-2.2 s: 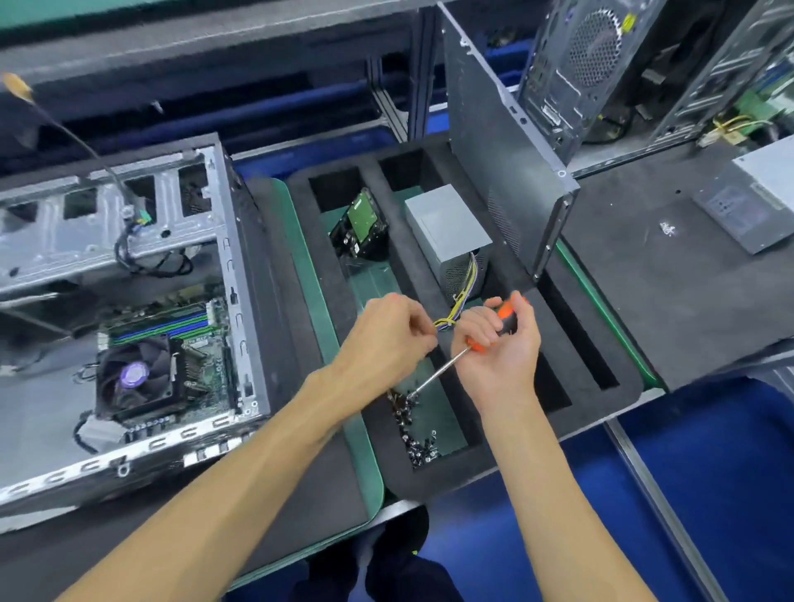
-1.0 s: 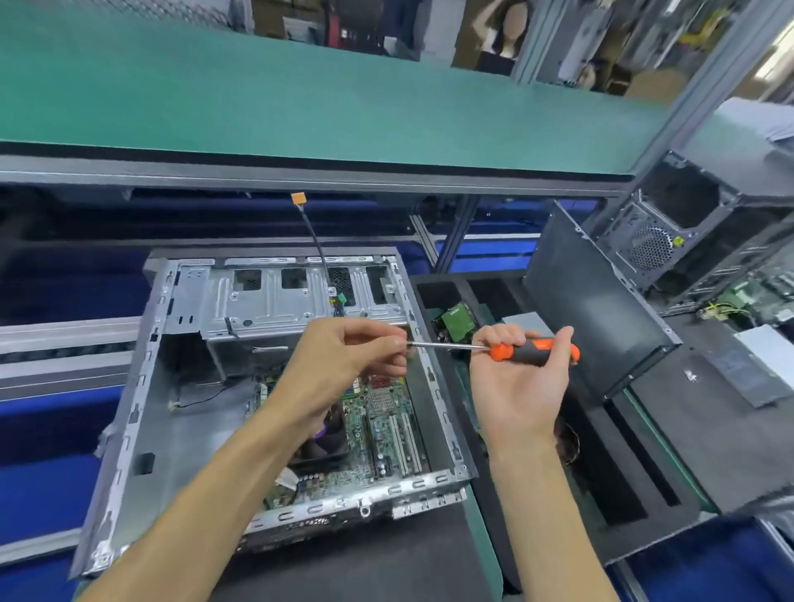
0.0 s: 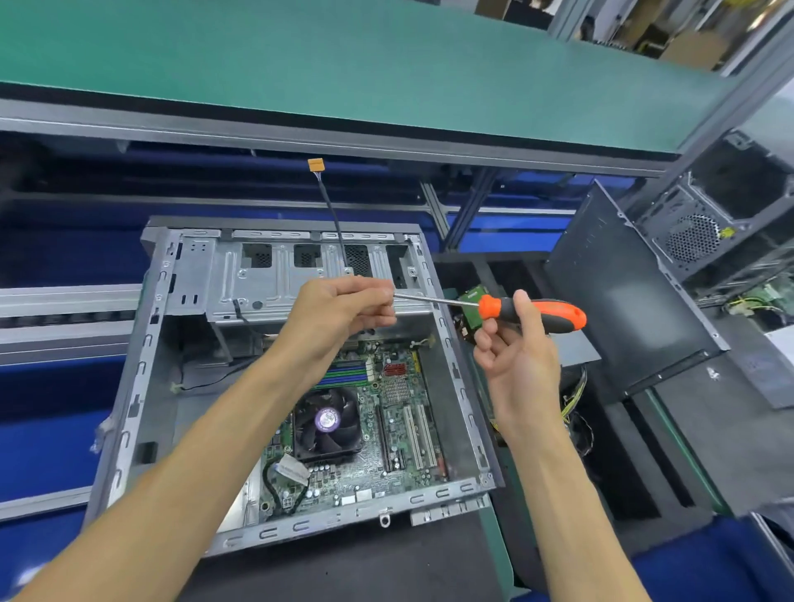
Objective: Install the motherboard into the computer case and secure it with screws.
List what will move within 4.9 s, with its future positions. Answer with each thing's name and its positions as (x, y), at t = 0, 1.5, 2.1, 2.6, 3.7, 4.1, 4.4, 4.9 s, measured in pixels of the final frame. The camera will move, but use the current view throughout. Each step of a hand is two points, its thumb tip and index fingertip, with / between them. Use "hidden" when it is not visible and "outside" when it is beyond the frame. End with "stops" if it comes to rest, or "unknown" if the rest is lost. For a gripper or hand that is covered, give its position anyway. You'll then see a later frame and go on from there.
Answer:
orange and black screwdriver: (491, 307) (440, 331) (435, 332) (433, 333) (433, 336) (434, 337) (437, 332) (438, 327)
left hand: (388, 295)/(390, 292) (380, 371)/(383, 380) (379, 371)/(384, 379) (379, 370)/(384, 380) (379, 372)/(383, 381) (442, 335)/(418, 329) (445, 343)/(442, 321) (441, 330)/(456, 308)
right hand: (513, 297)/(495, 313) (418, 341)/(441, 343) (414, 344)/(440, 347) (410, 347)/(450, 362) (409, 347)/(446, 358) (413, 351)/(443, 351) (422, 347)/(435, 336) (418, 341)/(429, 331)

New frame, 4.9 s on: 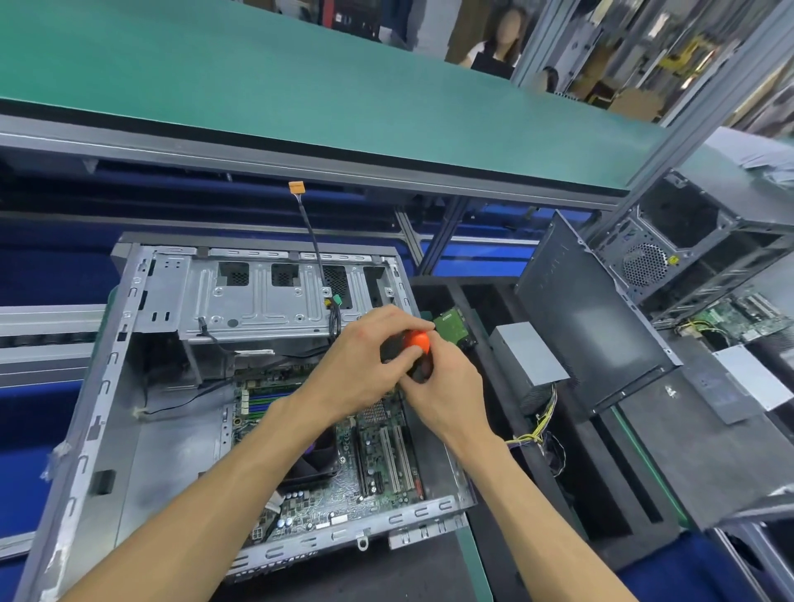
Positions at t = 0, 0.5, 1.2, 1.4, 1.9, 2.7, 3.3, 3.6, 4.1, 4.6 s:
left hand: (420, 347)/(434, 326) (416, 352)/(437, 328) (416, 348)/(433, 330) (425, 356)/(426, 327) (422, 351)/(415, 331) (418, 351)/(419, 333) (422, 359)/(425, 325) (408, 356)/(432, 333) (423, 354)/(418, 328) (419, 351)/(426, 330)
right hand: (398, 359)/(407, 349) (400, 361)/(409, 350) (398, 359)/(414, 356) (399, 361)/(416, 360) (399, 364)/(416, 360) (396, 362)/(414, 359) (400, 366)/(419, 360) (398, 361)/(409, 351) (396, 363)/(419, 362) (401, 362)/(414, 353)

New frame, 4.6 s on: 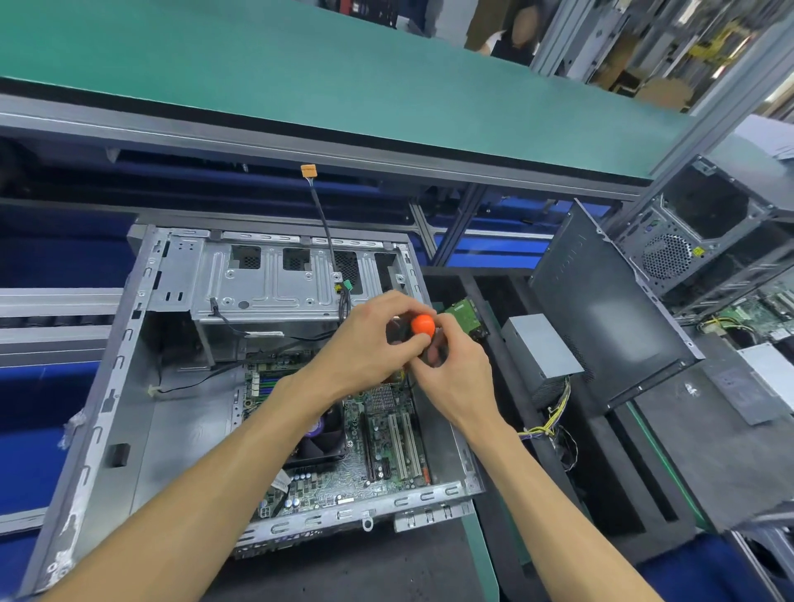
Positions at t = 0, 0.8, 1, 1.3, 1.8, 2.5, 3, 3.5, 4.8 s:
orange and black screwdriver: (422, 328) (420, 331) (422, 333) (420, 330) (418, 327) (428, 336) (428, 336) (425, 324) (540, 384)
left hand: (428, 336)/(436, 315) (430, 337)/(433, 320) (430, 340)/(438, 318) (433, 341)/(425, 323) (431, 336)/(422, 321) (433, 349)/(442, 323) (390, 314)/(402, 310) (331, 420)/(338, 394) (396, 390)/(409, 387)
right hand: (410, 346)/(423, 339) (407, 346)/(426, 340) (413, 348)/(417, 332) (409, 351)/(425, 334) (406, 348)/(432, 341) (413, 349)/(434, 340) (400, 342)/(434, 343) (439, 311)/(446, 308) (553, 334)/(531, 346)

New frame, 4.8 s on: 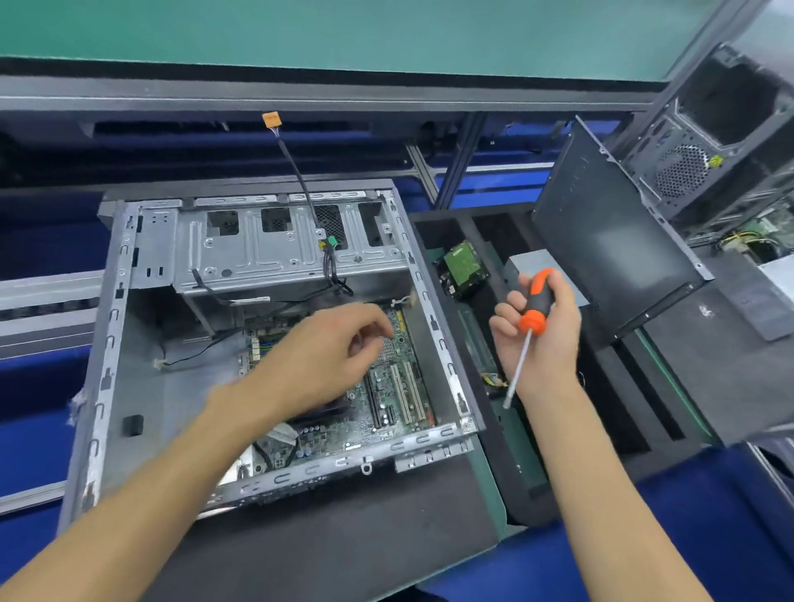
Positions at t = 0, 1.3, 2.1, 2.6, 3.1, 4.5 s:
orange and black screwdriver: (532, 323) (606, 412) (595, 410) (597, 416) (599, 415) (526, 350)
left hand: (383, 342)/(396, 339) (497, 422)/(494, 416) (488, 419)/(492, 418) (492, 419)/(490, 411) (504, 423)/(501, 417) (432, 321)/(440, 325)
right hand: (545, 271)/(522, 285) (618, 374)/(617, 377) (605, 372)/(603, 379) (606, 378)/(604, 383) (616, 379)/(609, 385) (586, 332)/(564, 347)

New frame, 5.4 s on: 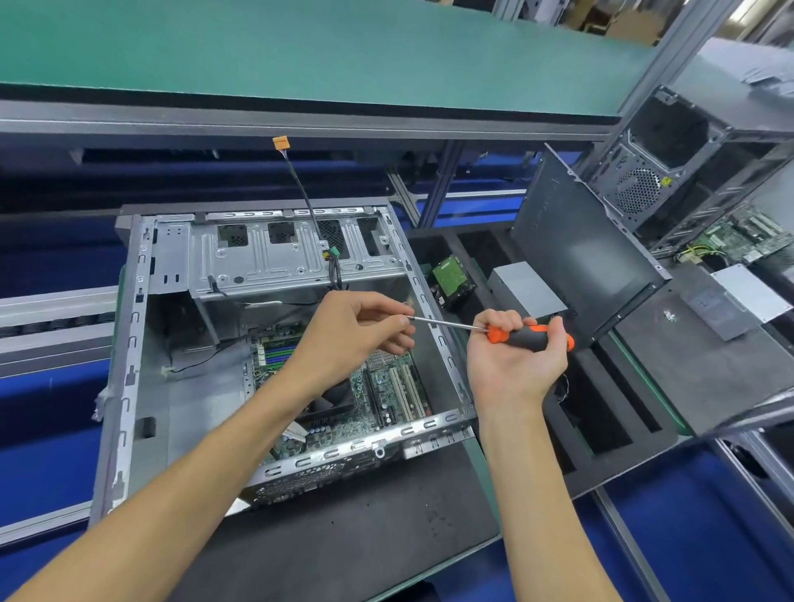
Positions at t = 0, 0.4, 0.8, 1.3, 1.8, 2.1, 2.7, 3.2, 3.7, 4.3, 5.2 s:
orange and black screwdriver: (498, 334) (488, 314) (481, 306) (473, 312) (437, 362) (438, 367) (438, 375) (436, 379) (428, 363) (453, 373) (459, 376)
small metal screw: (408, 317) (398, 303) (387, 298) hidden hidden hidden hidden hidden hidden hidden hidden
left hand: (403, 321)/(412, 318) (389, 307)/(396, 299) (382, 303)/(384, 296) (383, 331)/(387, 339) (380, 360)/(392, 363) (378, 380)/(392, 384) (376, 381)/(394, 385) (379, 383)/(393, 385) (458, 366)/(424, 352) (471, 381)/(454, 357) (470, 377)/(478, 368)
right hand: (545, 311)/(526, 324) (529, 299)/(498, 306) (508, 295)/(498, 307) (474, 294)/(485, 303) (420, 374)/(433, 359) (424, 382)/(435, 366) (419, 394)/(430, 376) (418, 399)/(427, 380) (398, 387)/(420, 367) (426, 393)/(447, 378) (442, 394)/(461, 376)

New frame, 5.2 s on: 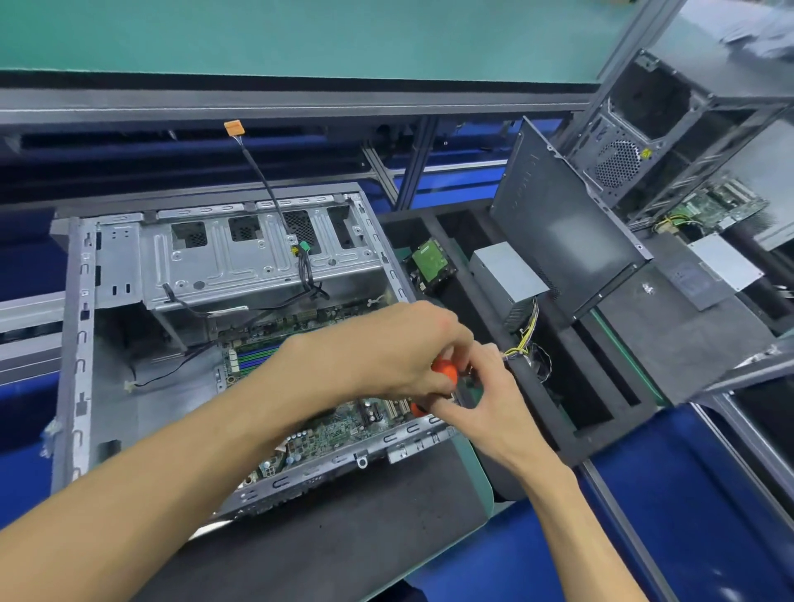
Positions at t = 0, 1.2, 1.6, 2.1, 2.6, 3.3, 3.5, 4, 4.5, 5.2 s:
left hand: (452, 380)/(460, 370) (447, 371)/(448, 360) (450, 374)/(451, 361) (439, 382)/(459, 373) (468, 384)/(452, 353) (459, 386)/(456, 361) (446, 382)/(457, 374) (465, 388)/(457, 361) (451, 375)/(454, 361) (440, 387)/(460, 379)

